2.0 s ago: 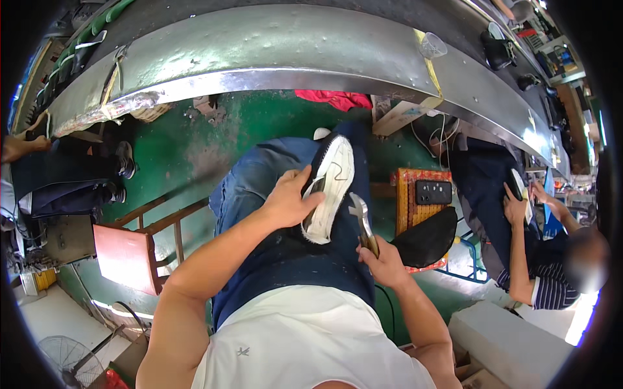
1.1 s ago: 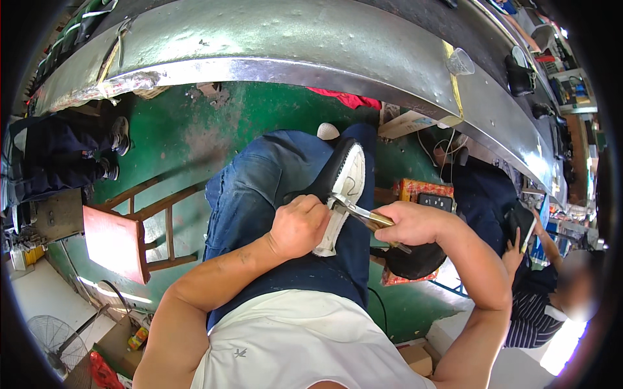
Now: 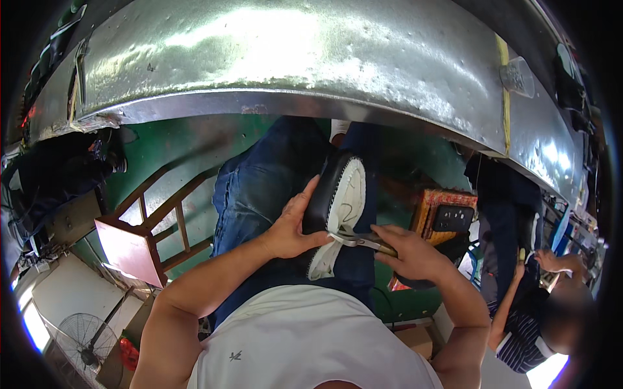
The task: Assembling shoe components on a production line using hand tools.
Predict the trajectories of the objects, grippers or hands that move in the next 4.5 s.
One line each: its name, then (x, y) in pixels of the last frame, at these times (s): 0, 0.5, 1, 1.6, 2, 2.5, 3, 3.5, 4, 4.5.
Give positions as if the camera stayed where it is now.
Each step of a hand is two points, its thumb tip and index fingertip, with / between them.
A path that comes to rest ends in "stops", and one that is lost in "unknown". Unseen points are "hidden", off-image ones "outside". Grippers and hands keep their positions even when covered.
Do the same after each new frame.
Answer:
metal lasting pliers: (364, 242) (358, 212) (368, 184) (364, 168) (377, 190) (347, 222) (343, 225) (364, 238) (369, 215) (349, 231)
black fur-trimmed ankle boot: (334, 214) (333, 215) (334, 218) (334, 222) (330, 217) (331, 217) (330, 212) (340, 219) (327, 209) (303, 202)
left hand: (324, 240)/(311, 179) (323, 230)/(317, 190) (326, 223)/(340, 196) (332, 227)/(313, 185) (332, 223)/(309, 175) (337, 224)/(328, 181) (332, 220)/(317, 177) (328, 248)/(310, 191) (336, 200)/(320, 178) (243, 166)/(320, 164)
right hand: (381, 256)/(375, 226) (354, 250)/(358, 243) (376, 238)/(372, 233) (369, 221)/(376, 225) (371, 252)/(378, 251) (357, 276)/(365, 263) (347, 271)/(357, 261) (365, 291)/(369, 287) (367, 262)/(360, 263) (342, 280)/(357, 268)

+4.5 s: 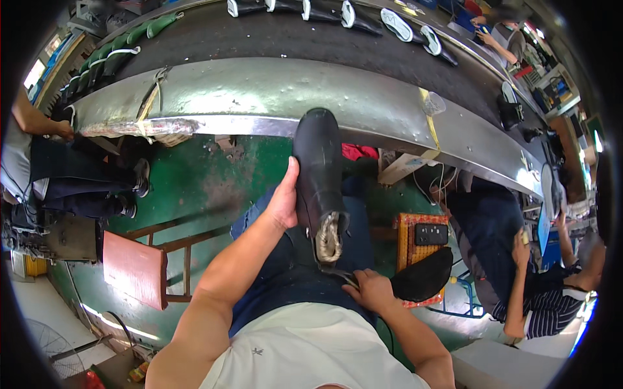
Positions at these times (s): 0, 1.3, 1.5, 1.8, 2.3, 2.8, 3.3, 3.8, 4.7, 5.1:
black fur-trimmed ankle boot: (319, 183) (336, 211) (373, 149) (404, 63) (426, 65) stops
black fur-trimmed ankle boot on green last: (284, 5) (284, 5) (284, 5) (284, 5) (284, 5) (284, 5) (303, 8) (260, 29) (254, 86) (243, 80)
left hand: (288, 156)/(327, 166) (304, 194)/(317, 197) (330, 165)/(330, 149) (321, 199)/(323, 190) (305, 141)/(313, 140) (292, 12)/(287, 14) (291, 2)/(284, 4) (221, 25)/(237, 27) (270, 64)/(240, 52) (256, 50)/(233, 57)
right hand: (347, 287)/(358, 278) (342, 264)/(347, 212) (400, 173)/(382, 152) (412, 58)/(413, 58) (396, 87)/(416, 78) (383, 91)/(386, 83) (378, 93)/(382, 82) (374, 87)/(380, 79) (304, 126)/(300, 117) (284, 130)/(286, 125)

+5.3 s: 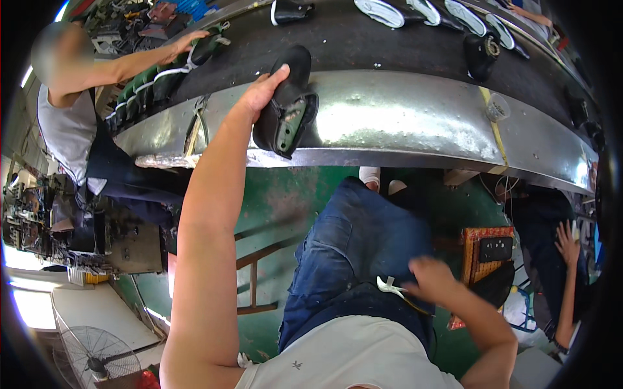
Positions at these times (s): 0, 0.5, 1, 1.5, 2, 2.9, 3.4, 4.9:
metal lasting pliers: (401, 292) (394, 253) (346, 128) (348, 140) (356, 165) (346, 148) (349, 144) (390, 210)
black fur-trimmed ankle boot on green last: (285, 103) (285, 104) (284, 105) (293, 112) (301, 117) (295, 112) (296, 114) (365, 244)
left hand: (287, 66)/(287, 79) (287, 65)/(285, 80) (293, 67)/(277, 79) (315, 78)/(280, 74) (327, 84)/(294, 73) (314, 72)/(278, 73) (320, 73)/(288, 74) (357, 246)/(336, 215)
right hand: (406, 289)/(413, 270) (409, 283)/(399, 268) (368, 154)/(371, 143) (372, 168)/(379, 161) (367, 195)/(373, 186) (367, 178)/(374, 153) (369, 175)/(377, 169) (375, 236)/(376, 230)

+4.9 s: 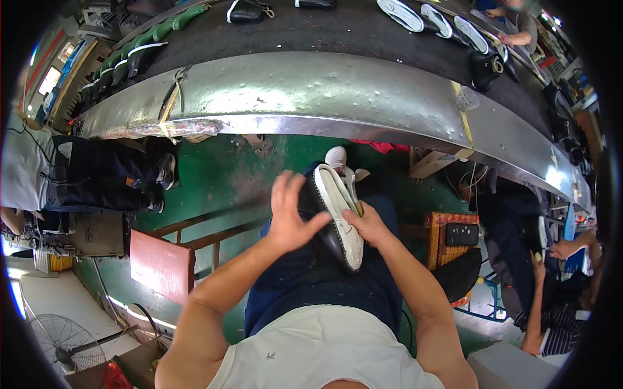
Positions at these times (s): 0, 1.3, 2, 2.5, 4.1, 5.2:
metal lasting pliers: (354, 194) (381, 231) (378, 229) (388, 220) (359, 254) (396, 218)
black fur-trimmed ankle boot on green last: (331, 216) (350, 235) (353, 235) (356, 231) (353, 224) (360, 225)
left hand: (323, 217)/(303, 185) (349, 224)/(356, 185) (356, 205)/(361, 186) (359, 199)/(360, 183) (327, 223)/(330, 219) (355, 240)/(365, 220)
right hand: (341, 211)/(341, 207) (370, 255)/(378, 239) (374, 248)/(376, 244) (385, 241)/(388, 241) (369, 269)/(371, 258) (391, 238)/(394, 238)

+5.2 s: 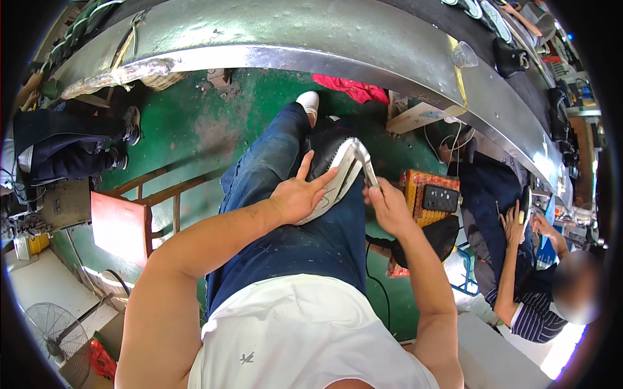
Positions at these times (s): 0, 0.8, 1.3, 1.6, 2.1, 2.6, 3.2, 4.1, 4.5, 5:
metal lasting pliers: (369, 171) (349, 190) (375, 207) (366, 207) (357, 208) (345, 196) (353, 179) (356, 180) (347, 150) (341, 181)
left hand: (321, 192)/(334, 170) (312, 213)/(303, 160) (354, 165)/(352, 120) (340, 175)/(330, 145) (321, 197)/(321, 186) (310, 176)/(317, 162) (324, 180)/(306, 151) (321, 177)/(324, 147) (323, 179)/(324, 148) (322, 206)/(301, 153)
right hand: (362, 193)/(366, 193) (350, 209)/(351, 215) (361, 224)/(361, 215) (362, 229)/(360, 222) (367, 230)/(370, 201) (352, 217)/(361, 211) (356, 202)/(357, 188) (361, 195)/(351, 199) (352, 156)/(355, 174) (348, 196)/(351, 197)

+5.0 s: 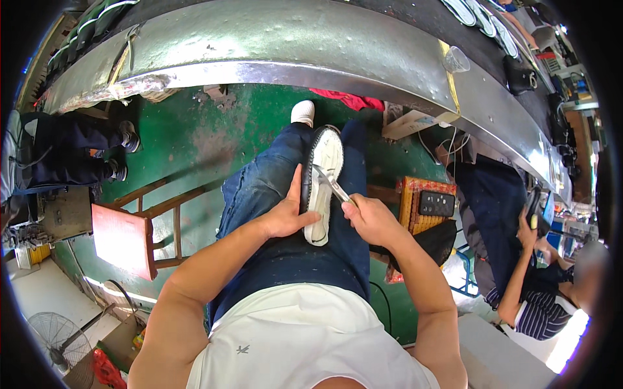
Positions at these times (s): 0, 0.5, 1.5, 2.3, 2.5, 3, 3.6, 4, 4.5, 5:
metal lasting pliers: (338, 191) (368, 198) (381, 4) outside outside outside (375, 172) (351, 195) (344, 210) (354, 229)
black fur-trimmed ankle boot on green last: (321, 185) (321, 177) outside outside stops
black ankle boot with white lining: outside outside outside outside outside outside (314, 184) (294, 198) (306, 206) (321, 218)
left hand: (320, 216)/(298, 164) (323, 150)/(321, 152) outside outside outside outside (269, 145)/(258, 115) (241, 149)/(264, 146) (300, 159)/(310, 137) (325, 192)/(329, 156)
right hand: (345, 206)/(348, 206) (371, 208)/(365, 218) (390, 15)/(396, 7) (383, 8)/(394, 2) (383, 6)/(394, 1) outside/(376, 0) (375, 216)/(355, 187) (328, 239)/(331, 206) (329, 240)/(342, 221) (346, 257)/(341, 246)

